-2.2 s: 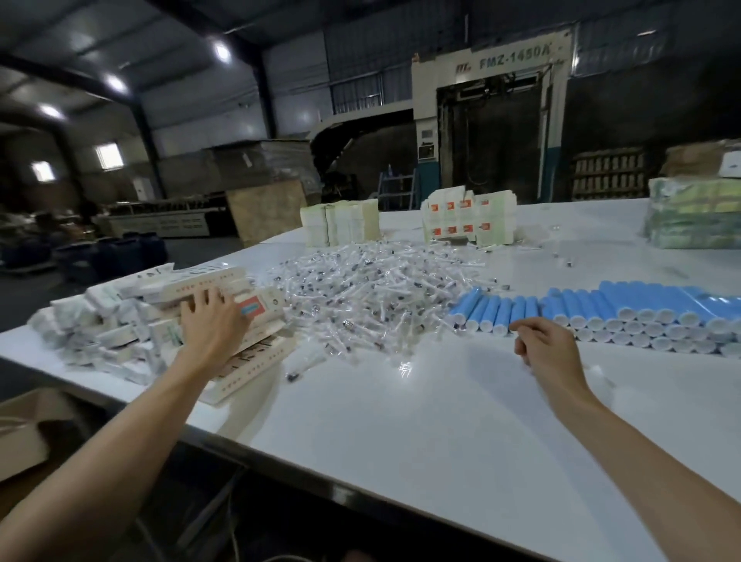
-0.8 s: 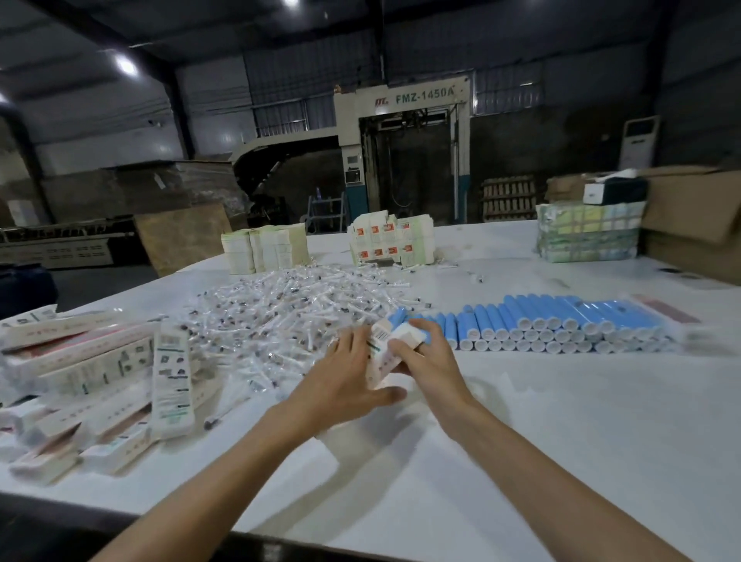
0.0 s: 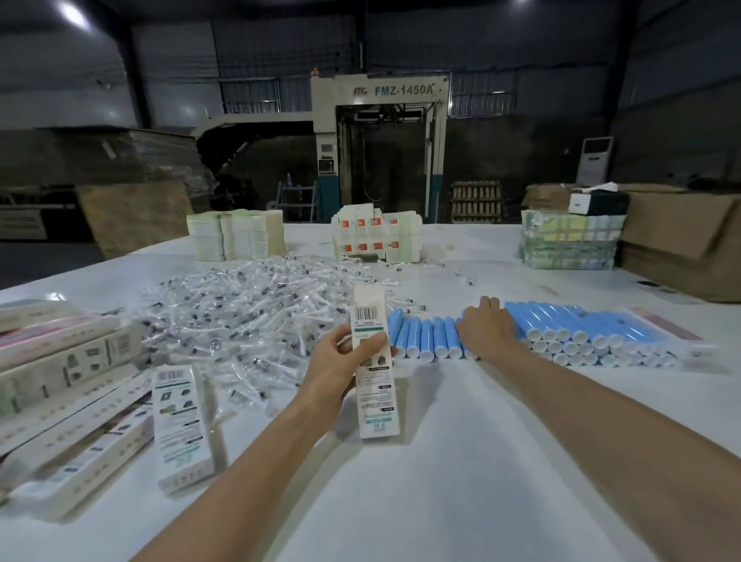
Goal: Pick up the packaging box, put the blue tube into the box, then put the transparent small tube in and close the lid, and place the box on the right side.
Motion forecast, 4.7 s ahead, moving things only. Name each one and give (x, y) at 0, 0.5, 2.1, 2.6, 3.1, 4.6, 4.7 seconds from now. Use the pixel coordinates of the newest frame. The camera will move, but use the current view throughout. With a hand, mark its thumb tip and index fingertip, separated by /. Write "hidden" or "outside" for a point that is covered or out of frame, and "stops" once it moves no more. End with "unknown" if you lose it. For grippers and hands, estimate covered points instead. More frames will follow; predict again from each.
white printed packaging box: (374, 365) (375, 364) (388, 385) (391, 384) (394, 384) (410, 380) (409, 381)
left hand: (382, 341)/(374, 327) (386, 342)/(382, 324) (401, 351)/(400, 345) unknown
right hand: (469, 317)/(472, 316) (470, 337)/(464, 331) (382, 289)/(383, 289) (280, 408)/(256, 394) (372, 277)/(377, 220) (418, 332)/(424, 300) (420, 330)/(422, 301)

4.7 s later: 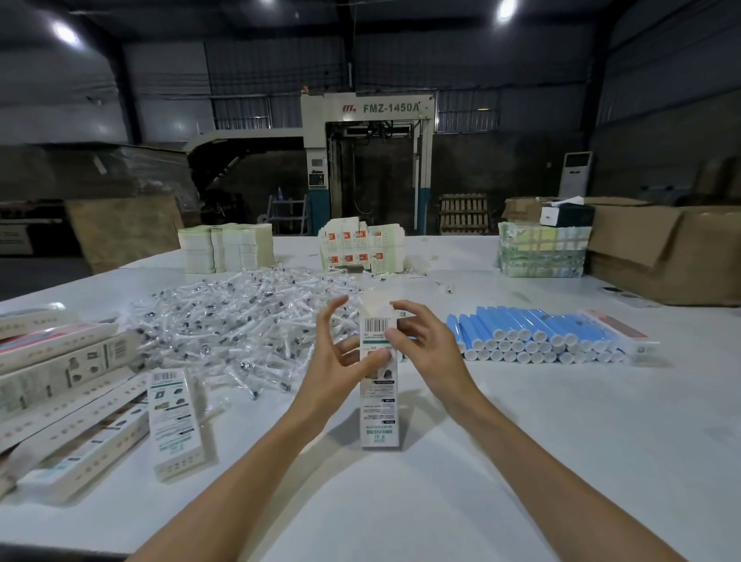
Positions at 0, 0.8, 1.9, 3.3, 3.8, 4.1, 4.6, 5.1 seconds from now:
white printed packaging box: (379, 373) (389, 406) (388, 402) (377, 369) (574, 347) outside outside hidden
left hand: (387, 347)/(350, 298) (402, 367)/(394, 330) (402, 370)/(374, 321) (370, 343)/(352, 319) (397, 399)/(409, 375) (387, 393)/(404, 379) (392, 391)/(403, 396) (379, 381)/(379, 384)
right hand: (387, 328)/(390, 303) (410, 321)/(409, 317) (405, 326)/(396, 325) (390, 341)/(361, 365) (578, 357)/(572, 335) outside outside (422, 346)/(422, 361)

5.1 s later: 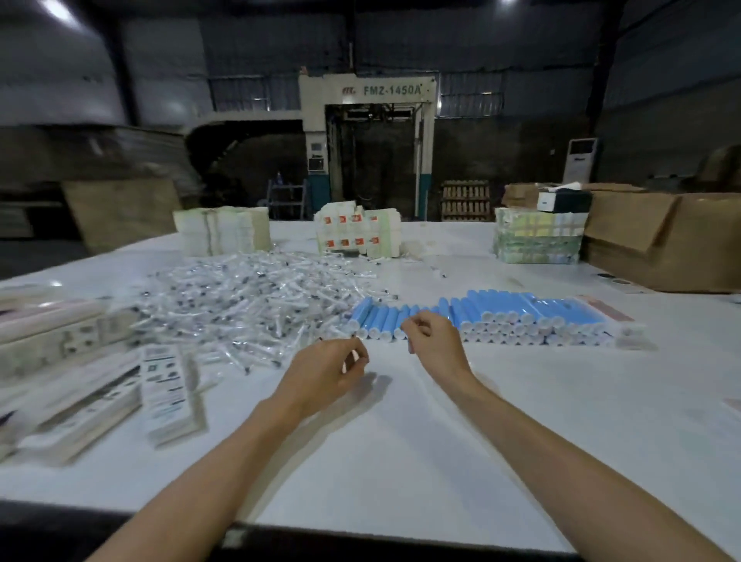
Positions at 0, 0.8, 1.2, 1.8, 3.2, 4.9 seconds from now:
white printed packaging box: (168, 392) (144, 365) (261, 335) (332, 332) (347, 333) (372, 382)
left hand: (365, 358)/(365, 361) (167, 370)/(137, 346) (284, 325)/(280, 314) (356, 306)/(345, 309) (354, 313)/(355, 299) (367, 347)/(374, 349)
right hand: (408, 325)/(407, 339) (392, 342)/(383, 351) (385, 345)/(377, 354) (400, 335)/(391, 343) (434, 327)/(432, 326) (301, 313)/(295, 312)

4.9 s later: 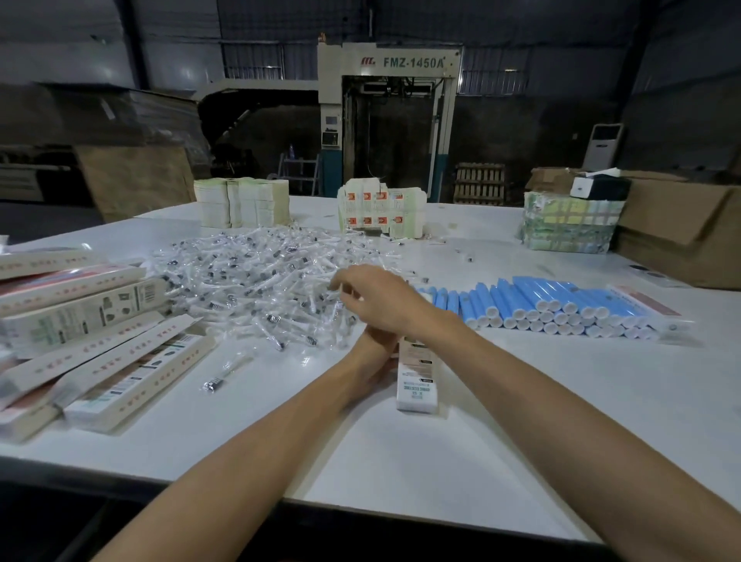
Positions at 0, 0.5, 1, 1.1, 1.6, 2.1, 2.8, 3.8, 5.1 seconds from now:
white printed packaging box: (417, 365) (414, 358) (412, 350) (414, 333) (420, 333) (420, 332) (425, 340) (428, 360) (427, 357)
small transparent tube: hidden hidden (391, 236) (444, 230) (429, 237) (418, 255) hidden hidden hidden

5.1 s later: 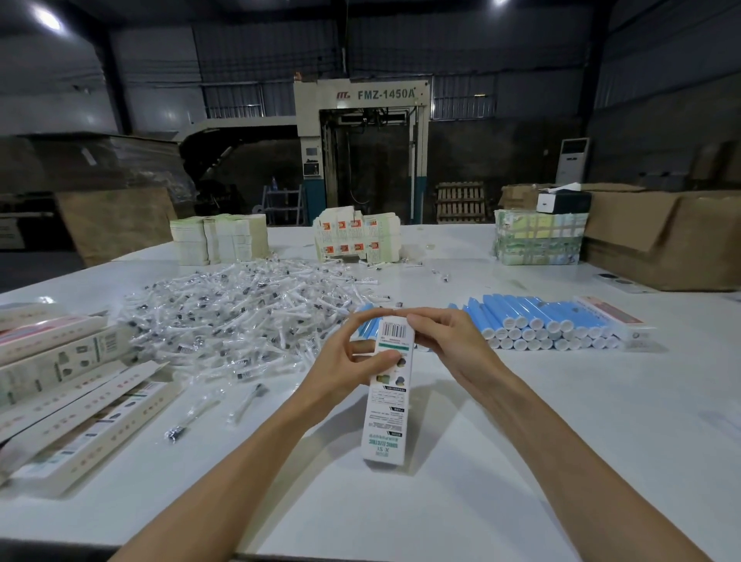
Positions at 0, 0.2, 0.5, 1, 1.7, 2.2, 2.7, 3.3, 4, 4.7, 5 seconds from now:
white printed packaging box: (389, 388) (389, 386) (389, 388) (396, 375) (554, 335) outside outside hidden hidden hidden hidden
white printed packaging box: (61, 362) (61, 362) (61, 362) (61, 362) (61, 362) (61, 362) (61, 362) (61, 362) (51, 370) (69, 367) (235, 311)
left hand: (398, 352)/(387, 310) (395, 347)/(383, 307) (395, 348)/(382, 312) (390, 340)/(377, 315) (403, 377)/(410, 350) (393, 377)/(407, 373) (389, 380)/(407, 386) (351, 354)/(360, 346) (146, 373)/(117, 354) (146, 355)/(141, 366) (241, 294)/(230, 277)
right hand: (409, 318)/(392, 314) (406, 315)/(398, 313) (403, 321)/(394, 317) (405, 319)/(396, 314) (562, 337)/(560, 327) outside outside (405, 334)/(400, 337) (417, 347)/(405, 342) (416, 352)/(405, 349) (400, 342)/(389, 344)

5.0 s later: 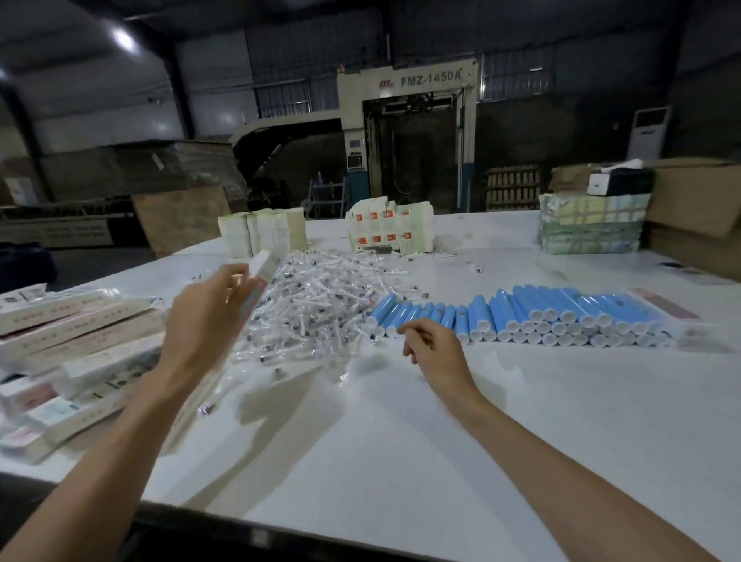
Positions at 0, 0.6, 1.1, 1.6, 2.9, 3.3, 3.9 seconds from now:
white printed packaging box: (241, 299) (415, 348) (383, 345) (372, 342) (390, 349) (391, 356) (392, 366)
small transparent tube: (264, 386) (264, 386) (264, 386) (264, 386) (264, 386) (255, 388) (359, 270)
left hand: (252, 283)/(245, 268) (418, 308)/(404, 286) (389, 318)/(397, 325) (376, 312)/(389, 321) (407, 325)/(410, 316) unknown
right hand: (410, 333)/(397, 334) (433, 312)/(428, 313) (467, 296)/(472, 294) (476, 317)/(485, 295) (419, 276)/(421, 286) (272, 369)/(246, 369) (352, 270)/(352, 238)

